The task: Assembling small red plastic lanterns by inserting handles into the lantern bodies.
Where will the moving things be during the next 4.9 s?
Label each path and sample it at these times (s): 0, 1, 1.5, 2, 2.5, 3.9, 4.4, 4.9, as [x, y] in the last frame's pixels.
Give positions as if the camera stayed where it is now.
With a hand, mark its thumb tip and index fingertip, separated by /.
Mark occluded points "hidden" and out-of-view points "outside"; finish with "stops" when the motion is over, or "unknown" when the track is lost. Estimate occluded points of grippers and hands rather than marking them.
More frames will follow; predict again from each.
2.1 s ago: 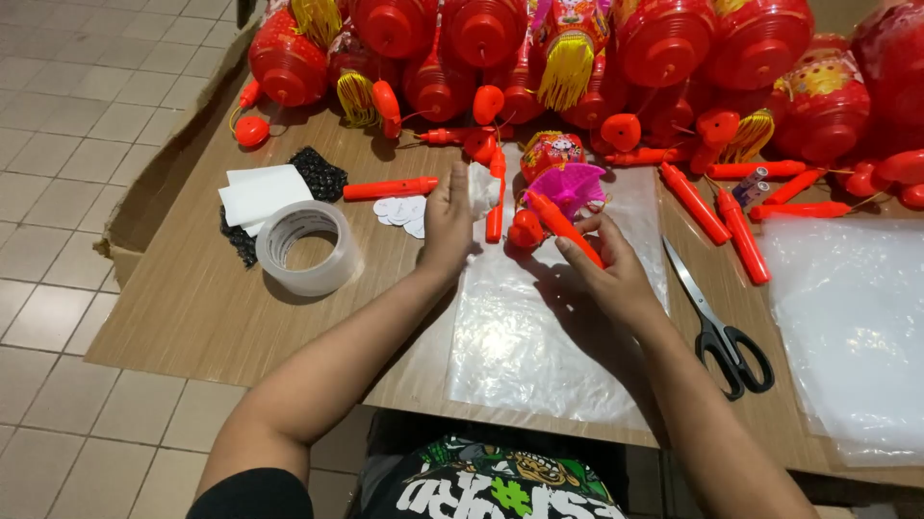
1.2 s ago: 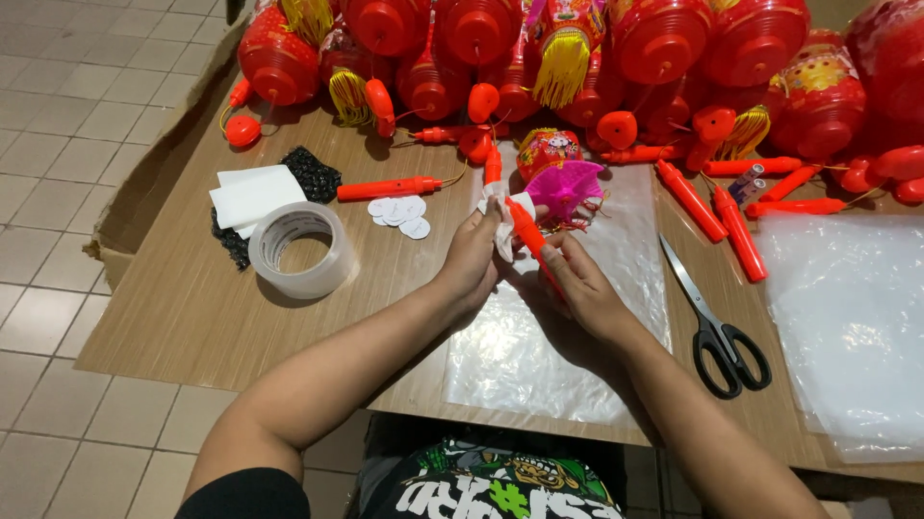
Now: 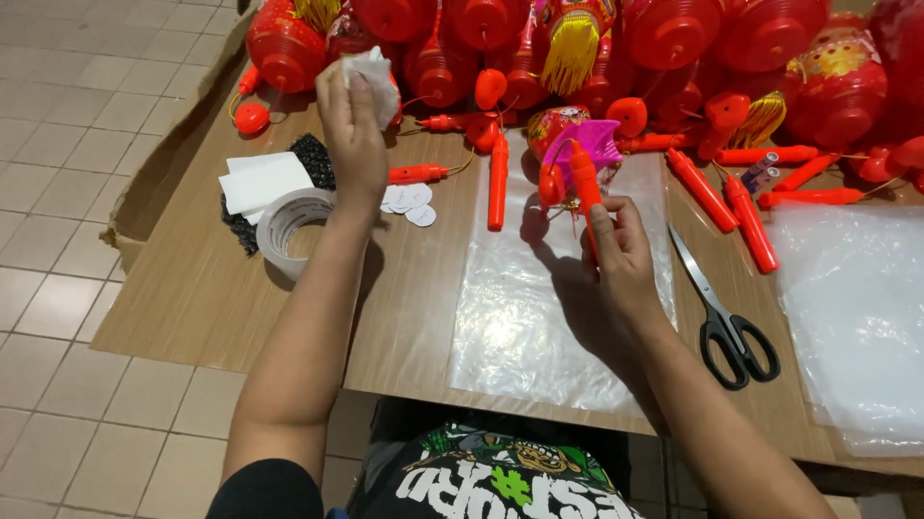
crumpled white tissue: [374, 81] [430, 149] stops
red plastic lantern handle: [588, 195] [554, 237] [551, 229] [546, 221] [542, 221] [558, 217] [593, 200] [538, 228]
left hand: [353, 80]/[360, 62] [531, 222]/[531, 211] [529, 207]/[526, 204] [527, 198]/[520, 199] [526, 196]/[521, 195] [521, 192]/[514, 207] [522, 204]/[513, 201] [552, 240]/[553, 231]
right hand: [597, 211]/[590, 217] [549, 255]/[558, 228] [551, 249]/[553, 226] [551, 235]/[553, 230] [562, 236]/[554, 236] [555, 226]/[557, 219] [579, 215]/[596, 192] [534, 262]/[542, 236]

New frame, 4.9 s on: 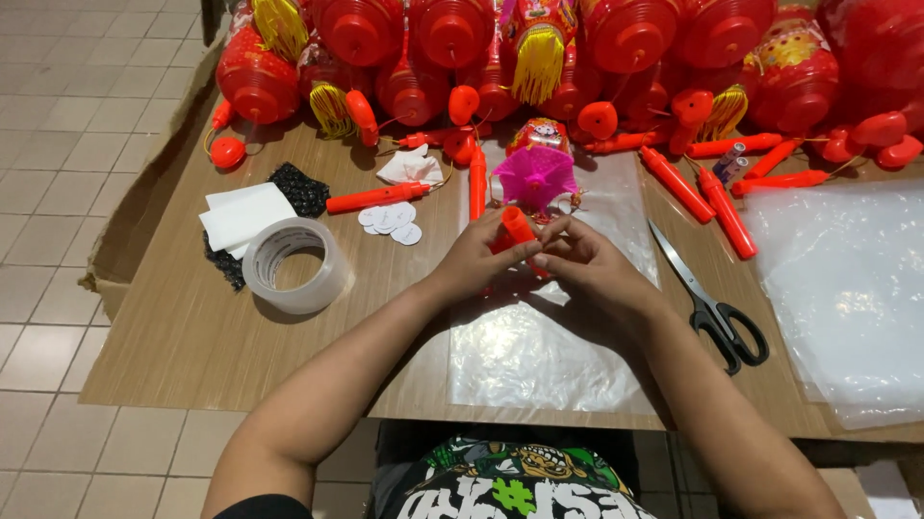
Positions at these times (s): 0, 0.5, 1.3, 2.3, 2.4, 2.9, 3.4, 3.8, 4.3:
red plastic lantern handle: [523, 238] [525, 251] [528, 254] [532, 256] [535, 253] [533, 253] [534, 254] [534, 251] [487, 216]
pair of small batteries: [731, 163] [737, 147] [746, 126] [571, 246] [573, 238] [553, 224] hidden hidden hidden
left hand: [538, 248]/[538, 239] [540, 253]/[536, 256] [541, 266]/[534, 250] [543, 272]/[535, 255] [542, 272]/[532, 256] [543, 272]/[525, 262] [543, 272]/[530, 257] [543, 271]/[527, 258] [495, 212]/[495, 222]
right hand: [522, 272]/[527, 246] [729, 136]/[766, 132] [731, 102]/[746, 114] [536, 233]/[545, 218] [539, 225]/[552, 209] [522, 212]/[537, 198] [518, 221]/[526, 197] [511, 206]/[522, 185] [531, 275]/[519, 246]

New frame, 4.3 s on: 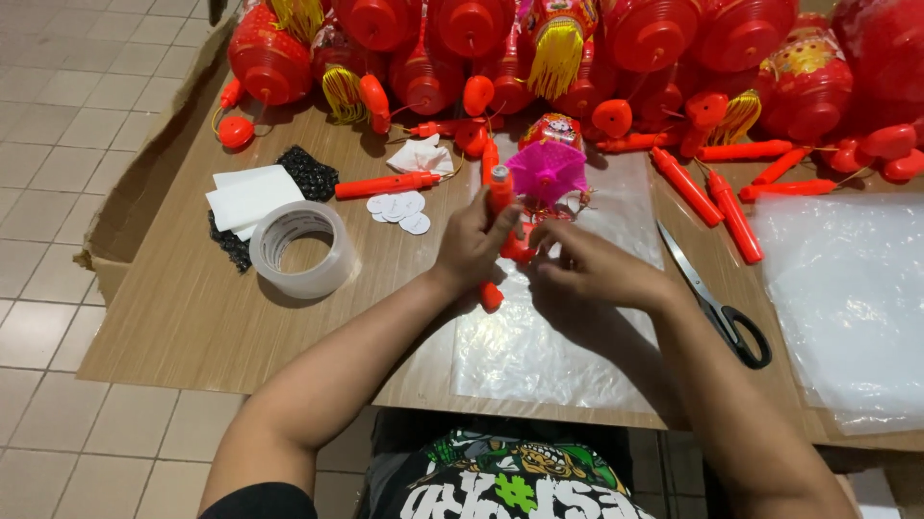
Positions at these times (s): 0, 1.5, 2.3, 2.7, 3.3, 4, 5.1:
red plastic lantern handle: [501, 209] [540, 225] [546, 238] [543, 235] [538, 238] [549, 233] [537, 202]
left hand: [510, 206]/[508, 216] [530, 239]/[540, 210] [531, 252]/[539, 229] [533, 249]/[541, 226] [533, 251]/[544, 230] [530, 240]/[538, 225] [502, 186]/[498, 192]
right hand: [542, 270]/[531, 241] [566, 239]/[554, 229] [562, 261]/[556, 234] [560, 256]/[556, 229] [559, 255]/[553, 229] [553, 234]/[546, 240] [582, 198]/[573, 225]

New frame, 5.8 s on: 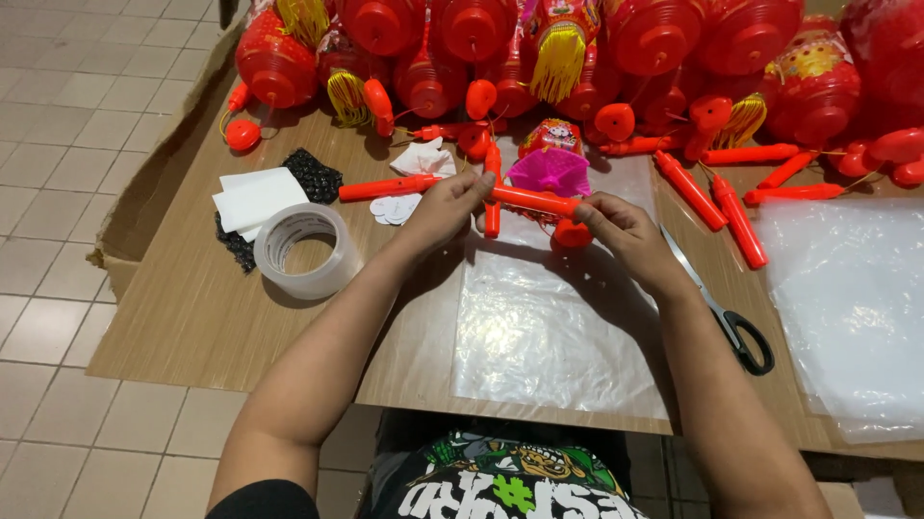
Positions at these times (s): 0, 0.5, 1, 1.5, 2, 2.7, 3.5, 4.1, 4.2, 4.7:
red plastic lantern handle: [533, 200] [531, 203] [544, 224] [544, 224] [542, 223] [550, 217] [548, 222] stops
left hand: [492, 173]/[491, 203] [483, 197]/[497, 190] [528, 220]/[528, 241] [535, 235]/[529, 225] [535, 233]/[534, 214] [544, 229]/[539, 206] [538, 237]/[532, 214] [540, 239]/[552, 230] stops
right hand: [578, 201]/[567, 219] [591, 195]/[578, 226] [579, 199]/[568, 223] [576, 195]/[582, 237] [571, 187]/[578, 236] [568, 183]/[575, 229] [562, 195]/[568, 235] [558, 203]/[564, 244] [554, 206]/[561, 249] [569, 199]/[569, 240]

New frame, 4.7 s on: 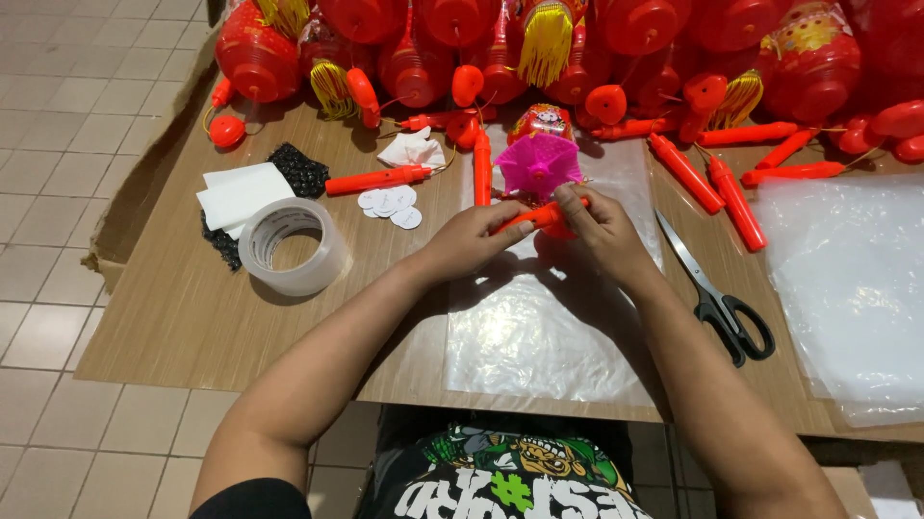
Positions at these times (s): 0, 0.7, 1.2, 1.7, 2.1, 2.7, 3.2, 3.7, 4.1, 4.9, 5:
red plastic lantern handle: [534, 218] [540, 220] [530, 175] [534, 182] [478, 149] [439, 122] [421, 120] [419, 121] [424, 125] [412, 122] [410, 122]
small red lantern with pink roof: [539, 153] [539, 153] [539, 141] [524, 255] [539, 218] [592, 176] [586, 166] [590, 160] [583, 161] [557, 183] [560, 183]
left hand: [533, 224]/[541, 221] [534, 230]/[538, 222] [513, 192]/[528, 180] [507, 198]/[539, 194] [459, 163]/[496, 153] [421, 126]/[460, 138] [401, 118]/[445, 126] [400, 114]/[443, 124] [408, 117]/[448, 127] [395, 115]/[433, 122] [394, 114]/[432, 121]
right hand: [555, 185]/[558, 227] [557, 184]/[558, 227] [615, 180]/[606, 163] [511, 253]/[536, 179] [498, 285]/[500, 217] [631, 171]/[578, 148] [551, 196]/[626, 132] [566, 195]/[629, 122] [567, 200]/[621, 121] [532, 234]/[592, 145] [533, 230]/[605, 138]

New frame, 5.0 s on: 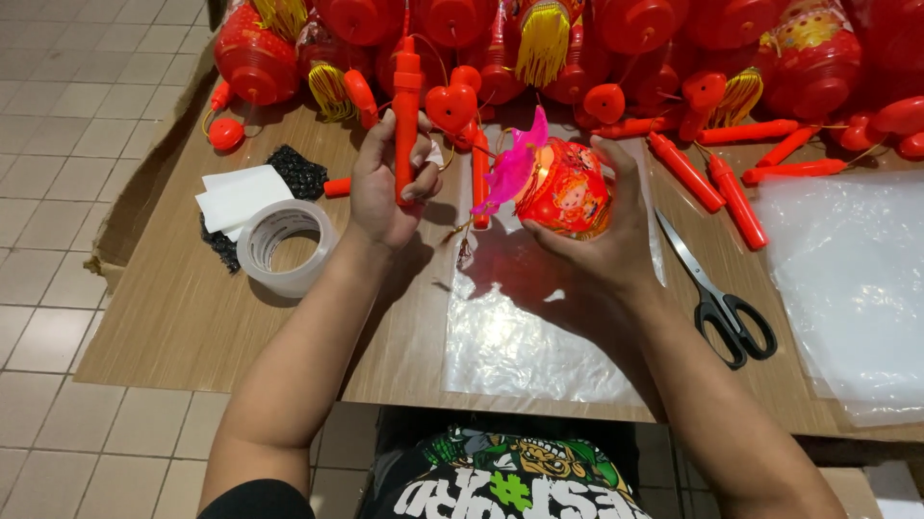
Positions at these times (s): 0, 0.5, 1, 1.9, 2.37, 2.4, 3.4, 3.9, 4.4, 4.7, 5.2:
red plastic lantern handle: [406, 123] [405, 120] [409, 124] [444, 139] [447, 139] [448, 139] [427, 130] stops
small red lantern with pink roof: [557, 183] [562, 177] [561, 178] [542, 188] [534, 188] [534, 188] [568, 185] [577, 189] [560, 189] [572, 179] [577, 187]
left hand: [389, 115]/[428, 122] [388, 115]/[426, 122] [392, 117]/[430, 123] [427, 129]/[462, 144] [435, 131]/[468, 148] [434, 131]/[468, 148] [411, 121]/[449, 135] [413, 123]/[452, 138] stops
right hand: [530, 230]/[601, 137] [540, 222]/[629, 151] [544, 221]/[643, 173] [529, 231]/[601, 170] [530, 226]/[559, 175] [530, 226]/[559, 175] [622, 159]/[574, 161] [640, 162]/[554, 167] [541, 237]/[577, 165] [541, 255]/[594, 173] [555, 245]/[606, 177]

